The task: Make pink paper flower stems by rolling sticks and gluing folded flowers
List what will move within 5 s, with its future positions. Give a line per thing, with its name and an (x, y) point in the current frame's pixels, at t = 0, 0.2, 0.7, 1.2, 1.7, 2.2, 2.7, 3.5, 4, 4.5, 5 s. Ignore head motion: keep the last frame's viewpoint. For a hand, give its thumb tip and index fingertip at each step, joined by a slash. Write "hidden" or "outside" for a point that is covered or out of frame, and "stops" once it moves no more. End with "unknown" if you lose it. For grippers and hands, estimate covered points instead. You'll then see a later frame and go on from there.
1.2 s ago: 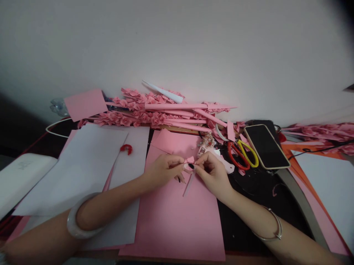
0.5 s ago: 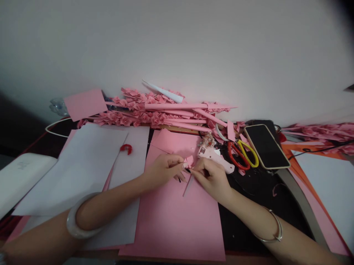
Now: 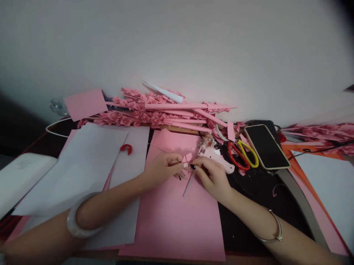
small folded pink paper piece: (187, 160) (188, 161) (189, 164) (190, 165) (187, 167) (185, 165) (184, 166) (185, 166) (185, 164) (187, 175) (187, 175)
left hand: (187, 165)/(186, 170) (187, 166)/(185, 170) (189, 169)/(187, 174) (190, 169)/(191, 174) (189, 170)/(187, 173) (189, 168)/(186, 172) (187, 168)/(185, 172) (190, 168)/(184, 171) (190, 167)/(188, 169) (192, 178)/(191, 183) (193, 179)/(188, 184)
right hand: (195, 166)/(192, 168) (198, 162)/(197, 166) (193, 167)/(200, 176) (198, 163)/(197, 169) (197, 164)/(197, 167) (197, 166)/(191, 163) (193, 170)/(187, 166) (192, 174)/(184, 164) (195, 169)/(186, 168) (191, 169)/(195, 176) (191, 172)/(194, 180)

